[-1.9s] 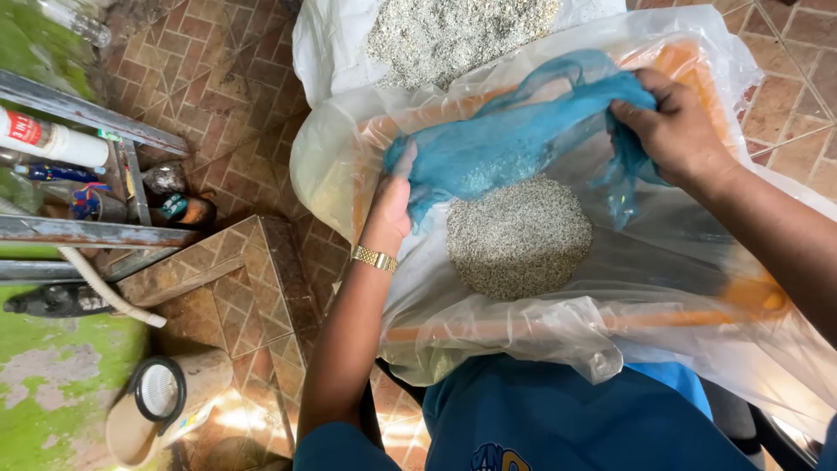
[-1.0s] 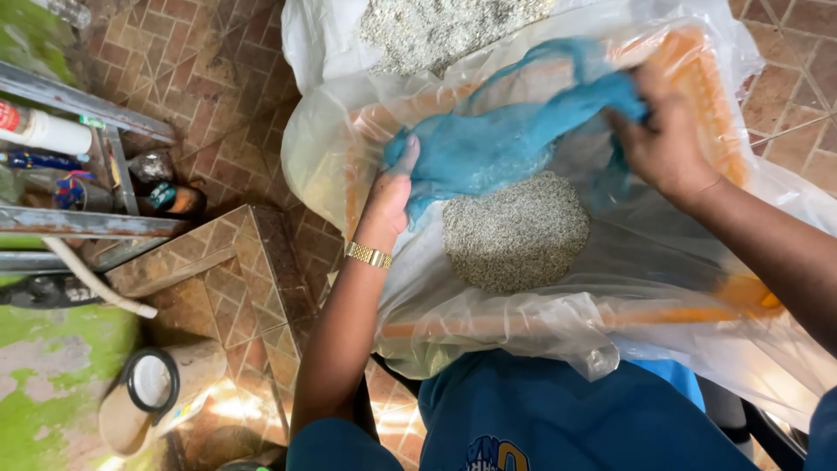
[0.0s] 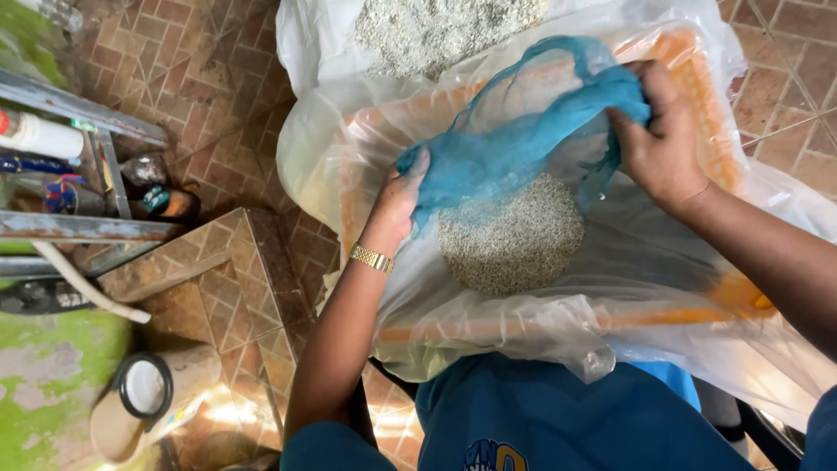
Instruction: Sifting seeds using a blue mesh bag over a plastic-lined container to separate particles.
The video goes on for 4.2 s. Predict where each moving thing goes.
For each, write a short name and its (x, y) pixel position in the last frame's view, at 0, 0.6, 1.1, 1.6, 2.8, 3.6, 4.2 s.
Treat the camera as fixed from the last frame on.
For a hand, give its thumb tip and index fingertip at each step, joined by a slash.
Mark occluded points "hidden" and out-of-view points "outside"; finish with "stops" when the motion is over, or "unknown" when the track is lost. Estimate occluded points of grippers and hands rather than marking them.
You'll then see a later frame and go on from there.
blue mesh bag: (513, 144) (507, 151) (512, 142) (513, 135) (497, 140) (503, 133) (509, 123)
left hand: (428, 149)/(441, 144) (431, 149)/(436, 146) (430, 152)/(435, 152) (414, 147)/(418, 143) (390, 142)/(408, 140) (389, 149)/(385, 140) (394, 148)/(392, 145)
right hand: (615, 107)/(615, 90) (589, 127)/(594, 108) (601, 108)/(603, 77) (604, 104)/(619, 103) (585, 131)/(589, 139) (611, 97)/(627, 105) (626, 87)/(641, 91)

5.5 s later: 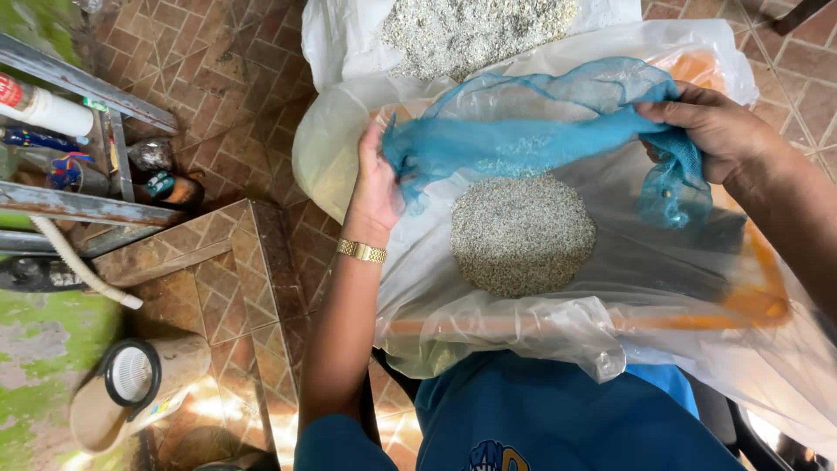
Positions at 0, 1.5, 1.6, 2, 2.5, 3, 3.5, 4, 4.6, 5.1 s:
blue mesh bag: (534, 133) (529, 150) (535, 152) (525, 160) (533, 171) (535, 169) (536, 159) (535, 167) (548, 156) (551, 154)
left hand: (374, 119)/(410, 134) (432, 178)/(424, 164) (432, 164)/(444, 152) (430, 158)/(418, 167) (425, 176)/(428, 183) (434, 206)/(447, 169) (445, 185)/(449, 170) (456, 160)/(458, 161) (444, 162)/(449, 164) (445, 164)/(451, 172)
right hand: (640, 108)/(643, 109) (640, 139)/(628, 131) (641, 140)/(632, 134) (609, 142)/(614, 128) (620, 155)/(644, 158) (618, 175)/(610, 149) (616, 148)/(612, 145) (609, 141)/(597, 152) (649, 106)/(639, 113) (654, 109)/(638, 113)

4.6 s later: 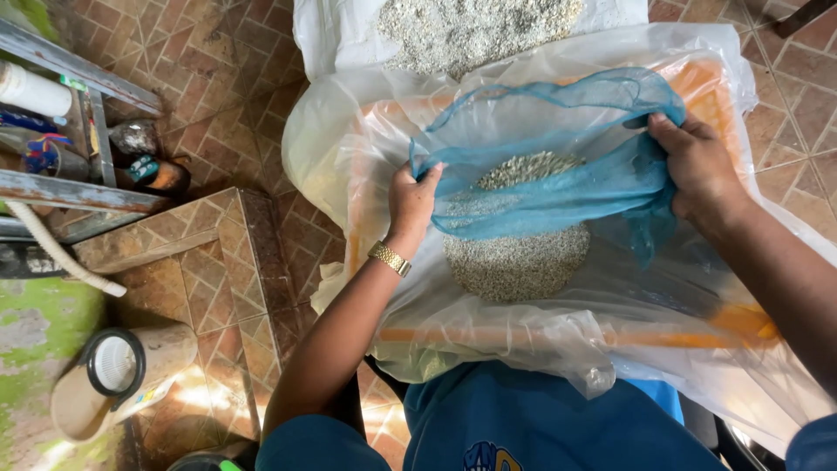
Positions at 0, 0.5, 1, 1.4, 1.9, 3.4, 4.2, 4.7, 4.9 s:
blue mesh bag: (547, 162) (550, 160) (552, 155) (547, 159) (543, 171) (520, 170) (520, 165) (561, 158) (561, 157)
left hand: (439, 164)/(444, 166) (440, 166)/(446, 175) (450, 175)/(451, 169) (445, 174)/(449, 173) (444, 174)/(448, 166) (408, 137)/(425, 117) (410, 140)/(416, 146) (450, 180)/(453, 165) (454, 171)/(458, 161)
right hand: (654, 115)/(643, 121) (659, 118)/(642, 121) (640, 126)/(638, 136) (637, 136)/(616, 135) (624, 158)/(604, 157) (602, 166)/(588, 167) (607, 161)/(591, 162) (669, 103)/(666, 135) (663, 108)/(650, 116)

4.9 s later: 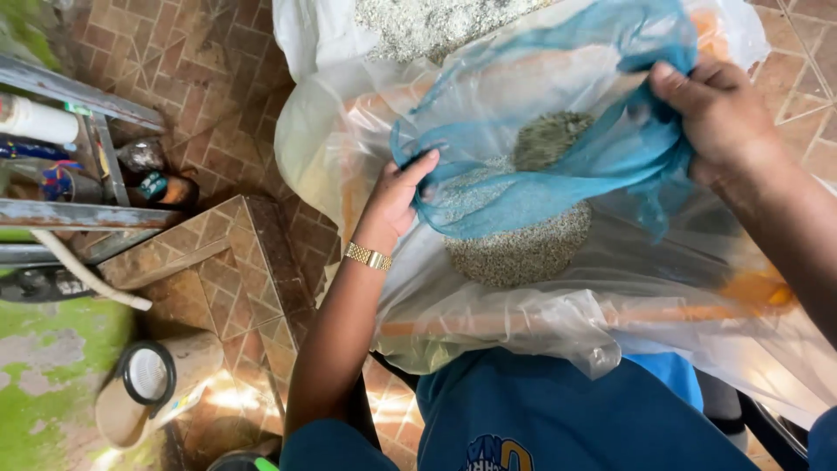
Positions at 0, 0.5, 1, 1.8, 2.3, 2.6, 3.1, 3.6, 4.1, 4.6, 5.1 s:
blue mesh bag: (549, 131) (541, 134) (536, 150) (541, 143) (546, 136) (538, 143) (541, 143) (547, 133) (545, 135) (546, 140) (547, 128)
left hand: (440, 156)/(444, 145) (446, 158)/(453, 145) (450, 170)/(456, 151) (442, 164)/(446, 145) (444, 164)/(450, 146) (443, 160)/(450, 140) (442, 164)/(448, 143) (440, 165)/(446, 147) (442, 164)/(446, 142) (445, 164)/(447, 142) (434, 156)/(437, 134)
right hand: (653, 69)/(641, 79) (629, 97)/(606, 94) (620, 128)/(593, 125) (625, 123)/(613, 129) (633, 112)/(630, 132) (620, 129)/(606, 130) (630, 132)/(597, 122) (644, 109)/(631, 113) (637, 117)/(626, 122) (637, 123)/(619, 128) (647, 104)/(621, 99)

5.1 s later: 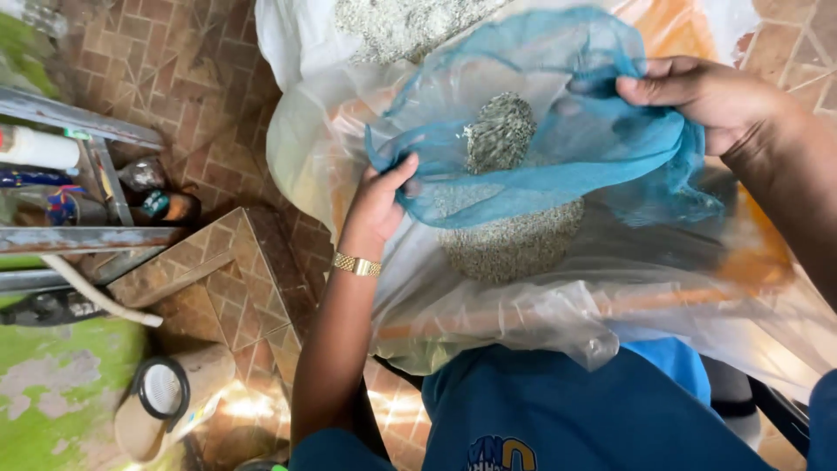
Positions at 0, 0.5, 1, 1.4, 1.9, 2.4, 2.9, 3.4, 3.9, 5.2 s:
right hand: (622, 91)/(598, 87) (620, 83)/(576, 78) (609, 98)/(591, 98) (613, 97)/(591, 98) (608, 108)/(590, 114) (616, 105)/(583, 110) (618, 100)/(581, 101) (609, 109)/(596, 115) (613, 110)/(607, 124) (614, 107)/(594, 112)

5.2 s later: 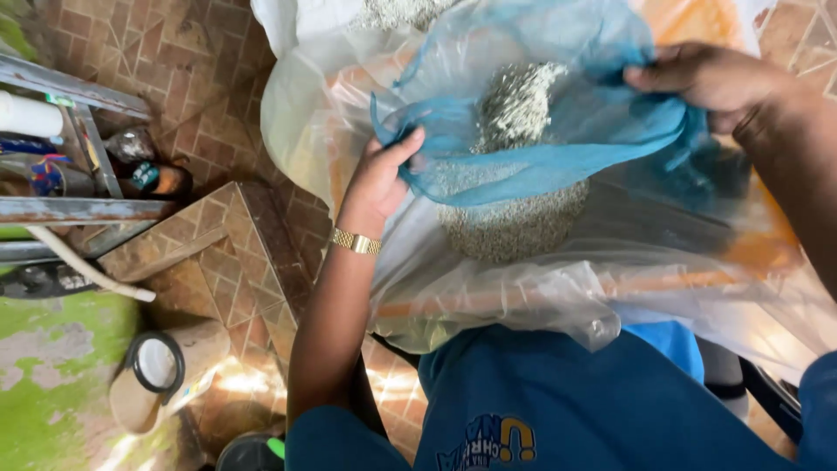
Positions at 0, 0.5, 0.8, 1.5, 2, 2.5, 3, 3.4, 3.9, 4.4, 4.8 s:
blue mesh bag: (526, 105) (529, 107) (538, 104) (506, 128) (505, 140) (498, 138) (496, 139) (497, 136) stops
left hand: (423, 134)/(424, 112) (426, 135)/(423, 127) (427, 136)/(433, 113) (423, 151)/(426, 119) (407, 128)/(414, 129) (394, 114)/(418, 85) (398, 133)/(419, 96) (406, 137)/(425, 103) (402, 129)/(403, 111) (402, 128)/(407, 122) (397, 133)/(400, 118)
right hand: (629, 79)/(607, 84) (631, 78)/(616, 87) (644, 62)/(627, 64) (593, 119)/(573, 119) (584, 125)/(561, 121) (582, 131)/(559, 130) (582, 127)/(564, 129) (582, 125)/(568, 126) (587, 119)/(577, 130) (588, 117)/(575, 120) (588, 124)/(574, 125)

